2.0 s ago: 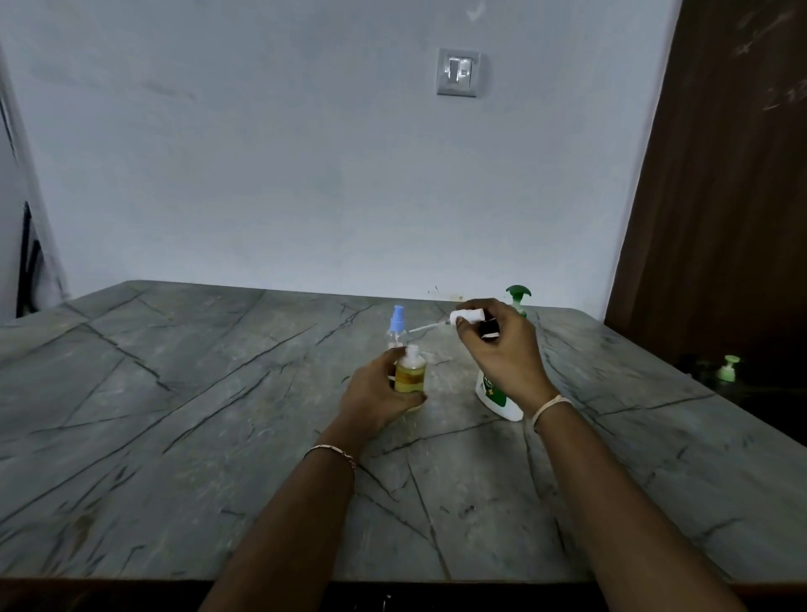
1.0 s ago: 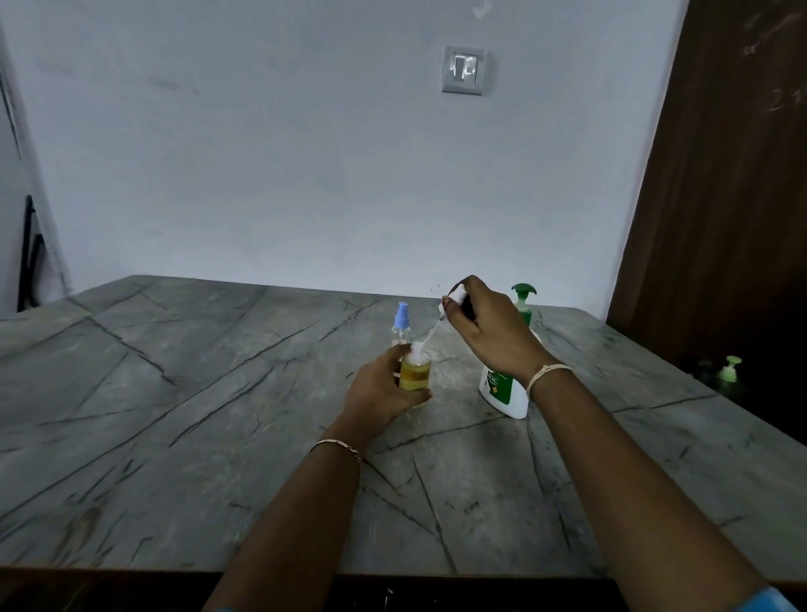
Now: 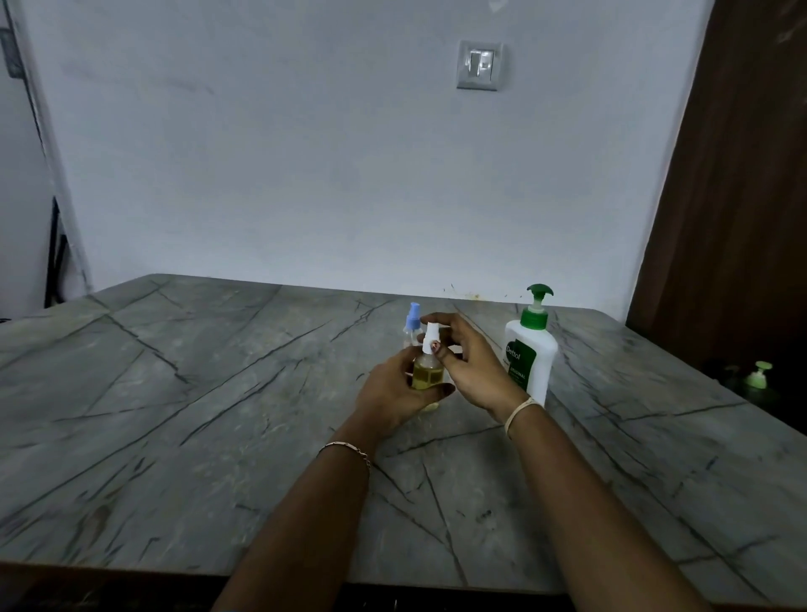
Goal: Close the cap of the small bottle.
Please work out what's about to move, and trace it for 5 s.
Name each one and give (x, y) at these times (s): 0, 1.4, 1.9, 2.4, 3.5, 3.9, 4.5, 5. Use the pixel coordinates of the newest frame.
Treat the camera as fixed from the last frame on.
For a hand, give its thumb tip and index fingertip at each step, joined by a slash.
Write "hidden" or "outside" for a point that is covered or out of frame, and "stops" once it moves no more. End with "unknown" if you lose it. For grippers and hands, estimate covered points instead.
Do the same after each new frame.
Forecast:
small bottle of yellow liquid: (427, 379) (427, 381) (428, 382) (429, 382) (429, 382) (428, 381) (425, 383) (385, 365)
white spray cap with tube: (431, 337) (434, 338) (434, 339) (432, 341) (437, 342) (437, 341) (436, 342) (387, 330)
left hand: (454, 387)/(433, 350) (447, 391)/(434, 353) (449, 393)/(436, 356) (453, 390)/(432, 352) (448, 399)/(444, 377) (446, 397)/(437, 381) (441, 397)/(432, 378) (408, 366)/(381, 348)
right hand: (432, 342)/(423, 318) (421, 345)/(433, 328) (427, 341)/(434, 327) (458, 324)/(436, 327) (425, 346)/(435, 336) (425, 346)/(437, 336) (424, 346)/(435, 336) (438, 345)/(443, 332)

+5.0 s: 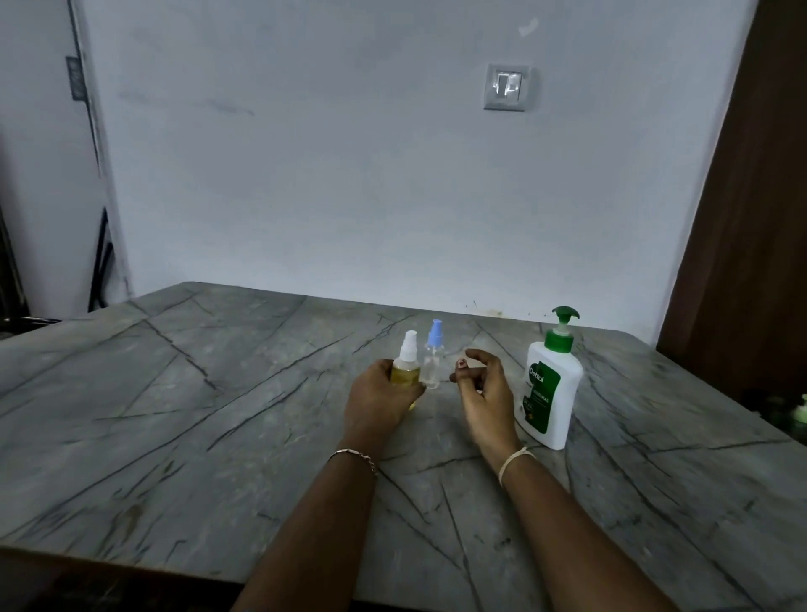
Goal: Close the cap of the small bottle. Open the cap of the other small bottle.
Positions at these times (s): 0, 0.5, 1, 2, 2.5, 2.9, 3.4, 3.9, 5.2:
small bottle of yellow liquid: (405, 380) (366, 367) (361, 363) stops
white spray cap with tube: (409, 346) (367, 335) (362, 330) stops
small clear bottle: (431, 366) (431, 366) (431, 366) (431, 366) (427, 369) (441, 374) (426, 414) (425, 416) (438, 421)
blue spray cap with tube: (435, 333) (435, 333) (435, 333) (435, 333) (433, 332) (444, 337) (431, 371) hidden (440, 378)
left hand: (428, 382)/(402, 363) (390, 371)/(360, 355) (372, 376)/(351, 351) (375, 364)/(323, 342) (375, 365)/(340, 345) (411, 383)/(402, 354) (439, 438)/(427, 400) (443, 446)/(440, 421) (449, 445)/(448, 418)
right hand: (458, 363)/(464, 350) (456, 361)/(462, 351) (445, 378)/(445, 365) (417, 360)/(455, 337) (418, 360)/(436, 345) (426, 368)/(449, 354) (408, 377)/(433, 373) (422, 334)/(415, 368) (433, 399)/(445, 377)

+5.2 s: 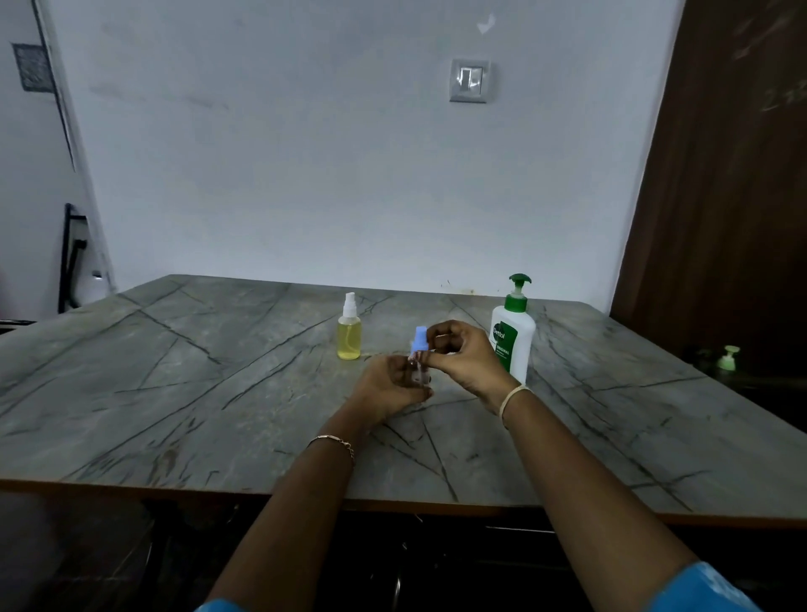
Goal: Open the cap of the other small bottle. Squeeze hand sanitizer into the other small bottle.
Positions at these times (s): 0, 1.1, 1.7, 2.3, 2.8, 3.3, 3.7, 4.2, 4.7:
small clear bottle: (420, 372) (420, 372) (417, 373) (342, 368) (309, 356) (307, 354) (305, 355) (342, 362) (407, 370)
blue spray cap with tube: (420, 338) (424, 337) (471, 286) (422, 343) (372, 360) stops
left hand: (430, 393)/(428, 372) (433, 393)/(429, 371) (430, 403)/(421, 379) (366, 390)/(345, 368) (331, 368)/(311, 353) (330, 367)/(309, 353) (328, 368)/(309, 355) (365, 380)/(348, 360) (432, 393)/(413, 369)
right hand: (415, 355)/(425, 338) (410, 347)/(414, 335) (452, 293)/(458, 286) (411, 349)/(416, 335) (360, 361)/(372, 352) (358, 361)/(368, 350) (367, 354)/(378, 347) (423, 332)/(430, 362) (496, 356)/(488, 353)

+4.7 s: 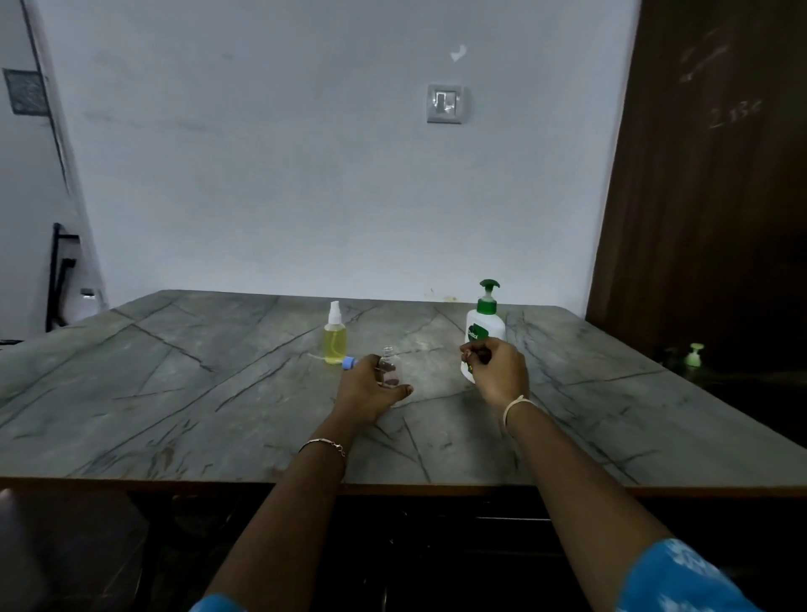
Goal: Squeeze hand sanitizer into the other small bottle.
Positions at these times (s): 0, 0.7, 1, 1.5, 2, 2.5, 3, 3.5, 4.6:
small clear bottle: (388, 371) (424, 362) (424, 356) (423, 355) (424, 358) stops
left hand: (412, 391)/(394, 370) (438, 387)/(426, 364) (435, 373)/(429, 349) (435, 373)/(428, 353) (439, 363)/(423, 346) (439, 360)/(422, 344) (438, 359)/(425, 345) (439, 359)/(423, 344) (434, 346)/(426, 337)
right hand: (469, 355)/(462, 353) (494, 354)/(512, 327) (471, 336)/(512, 308) (467, 328)/(504, 292) (455, 341)/(482, 273) (455, 363)/(438, 300) (434, 375)/(431, 302) (451, 373)/(430, 301) (445, 362)/(426, 315)

